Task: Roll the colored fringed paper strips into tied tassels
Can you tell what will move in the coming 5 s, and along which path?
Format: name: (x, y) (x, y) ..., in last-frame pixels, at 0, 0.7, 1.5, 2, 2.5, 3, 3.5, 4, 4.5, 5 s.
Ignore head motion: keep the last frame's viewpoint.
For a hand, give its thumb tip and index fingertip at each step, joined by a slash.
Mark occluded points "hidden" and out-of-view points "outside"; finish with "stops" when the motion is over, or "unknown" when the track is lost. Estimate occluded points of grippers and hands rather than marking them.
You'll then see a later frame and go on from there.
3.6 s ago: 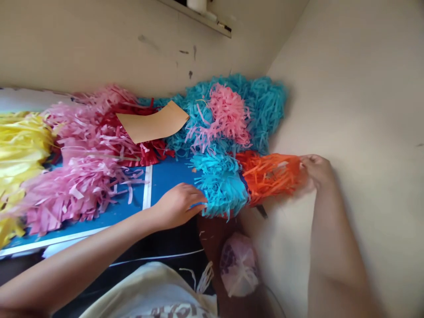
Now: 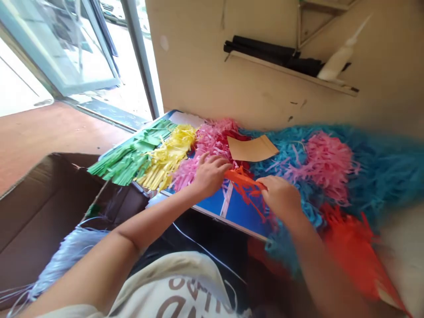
orange fringed paper strip: (244, 183) (210, 197) (229, 203) (232, 209) (227, 204) (227, 204) (233, 201) (232, 200) (226, 197) (231, 202)
right hand: (263, 186)/(256, 184) (234, 210)/(226, 204) (245, 203)/(245, 189) (238, 217)/(233, 213) (237, 201)/(238, 208) (238, 201)/(240, 210) (241, 201)/(243, 199) (238, 206)/(237, 208) (232, 205)/(232, 202) (236, 208)/(235, 208)

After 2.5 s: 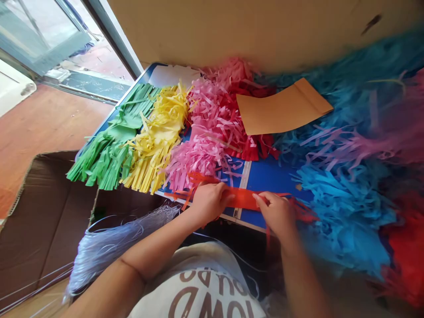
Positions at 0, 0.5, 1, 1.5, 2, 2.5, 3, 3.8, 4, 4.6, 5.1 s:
left hand: (230, 194)/(226, 193) (226, 191)/(222, 193) (233, 194)/(233, 193) (234, 207)/(232, 199) (226, 197)/(225, 200) (233, 199)/(232, 200) (221, 201)/(225, 199) (225, 195)/(223, 196) (227, 195)/(226, 192) (237, 212)/(235, 207) (221, 208)/(227, 204)
right hand: (255, 194)/(257, 201) (257, 194)/(260, 202) (261, 196)/(264, 192) (257, 202)/(255, 205) (249, 201)/(248, 196) (254, 208)/(253, 208) (256, 215)/(253, 215) (252, 219)/(246, 212) (249, 216)/(243, 209) (247, 214)/(243, 210) (248, 215)/(246, 213)

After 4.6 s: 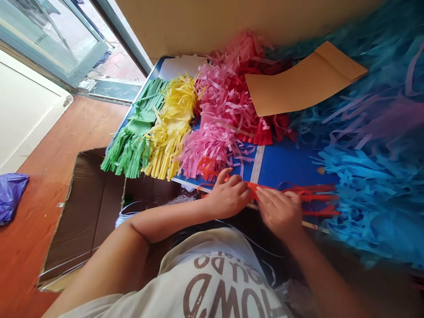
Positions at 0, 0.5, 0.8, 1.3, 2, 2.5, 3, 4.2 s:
left hand: (249, 195)/(248, 191) (232, 191)/(238, 187) (239, 197)/(244, 195) (239, 183)/(235, 185) (240, 185)/(241, 181) (246, 189)/(242, 190) (238, 187)/(235, 188) (253, 187)/(246, 188)
right hand: (259, 197)/(255, 193) (261, 198)/(258, 196) (260, 201)/(256, 198) (274, 195)/(277, 201) (273, 194)/(274, 195) (266, 192)/(266, 193) (276, 196)/(277, 200) (268, 189)/(270, 193)

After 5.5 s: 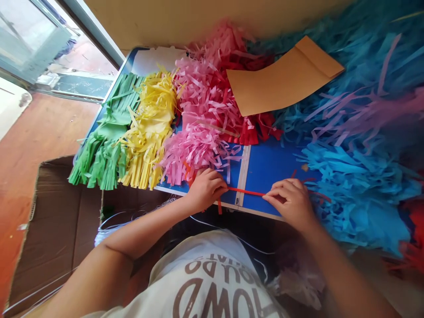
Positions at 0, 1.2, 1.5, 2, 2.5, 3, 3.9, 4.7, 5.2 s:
orange fringed paper strip: (246, 192) (246, 194) (259, 265) (228, 247) (218, 228) (217, 232) (227, 246) (240, 239) (235, 266)
left hand: (229, 188)/(226, 189) (242, 192)/(243, 192) (249, 224)/(255, 219) (251, 221)/(254, 220) (237, 199)/(238, 203) (241, 206)/(241, 212) (247, 232)/(248, 227) (254, 256)/(255, 241) (269, 258)/(261, 251)
right hand: (265, 193)/(268, 197) (253, 198)/(251, 201) (252, 228)/(248, 226) (254, 213)/(258, 209) (310, 138)/(303, 134) (311, 136)/(306, 135) (257, 229)/(263, 226) (257, 240)/(259, 243) (269, 251)/(264, 250)

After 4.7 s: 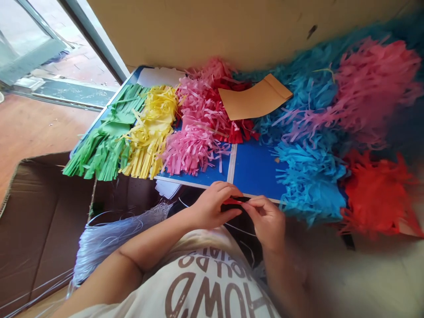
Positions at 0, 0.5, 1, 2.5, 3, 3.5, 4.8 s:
orange fringed paper strip: (232, 203) (228, 223) (240, 222) (226, 223) (215, 214) (232, 222) (228, 212)
thin white string: (240, 231) (240, 231) (261, 220) (299, 247) (265, 241) (261, 206) (240, 190)
left hand: (243, 210)/(243, 201) (253, 210)/(248, 211) (253, 214)/(253, 214) (243, 210)/(240, 213) (221, 201)/(219, 204) (245, 206)/(245, 204) (233, 191)/(230, 192)
right hand: (244, 203)/(246, 207) (253, 212)/(250, 211) (263, 218)/(258, 217) unknown

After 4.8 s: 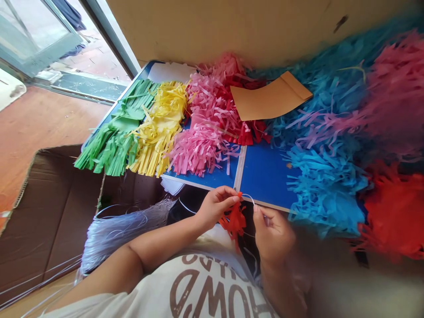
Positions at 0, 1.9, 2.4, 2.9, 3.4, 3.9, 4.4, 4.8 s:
orange fringed paper strip: (234, 219) (206, 216) stops
thin white string: (249, 197) (265, 260) (286, 248) (289, 245) (280, 259) (267, 255) (261, 253) (287, 212)
blue fringed paper strip: hidden hidden hidden (321, 168) (293, 119) (278, 130) (278, 131) (282, 146)
left hand: (241, 197)/(237, 197) (242, 230)/(245, 229) (292, 234)/(291, 234) (299, 172)/(301, 173) (279, 115)/(284, 103) (278, 108)/(272, 114) (275, 126)/(269, 129) (280, 141)/(271, 142)
right hand: (257, 207)/(255, 210) (361, 206)/(360, 205) (352, 202)/(346, 201) (348, 201)/(347, 200) (332, 220)/(326, 214) (293, 221)/(288, 220) (281, 205)/(276, 202) (297, 140)/(293, 139)

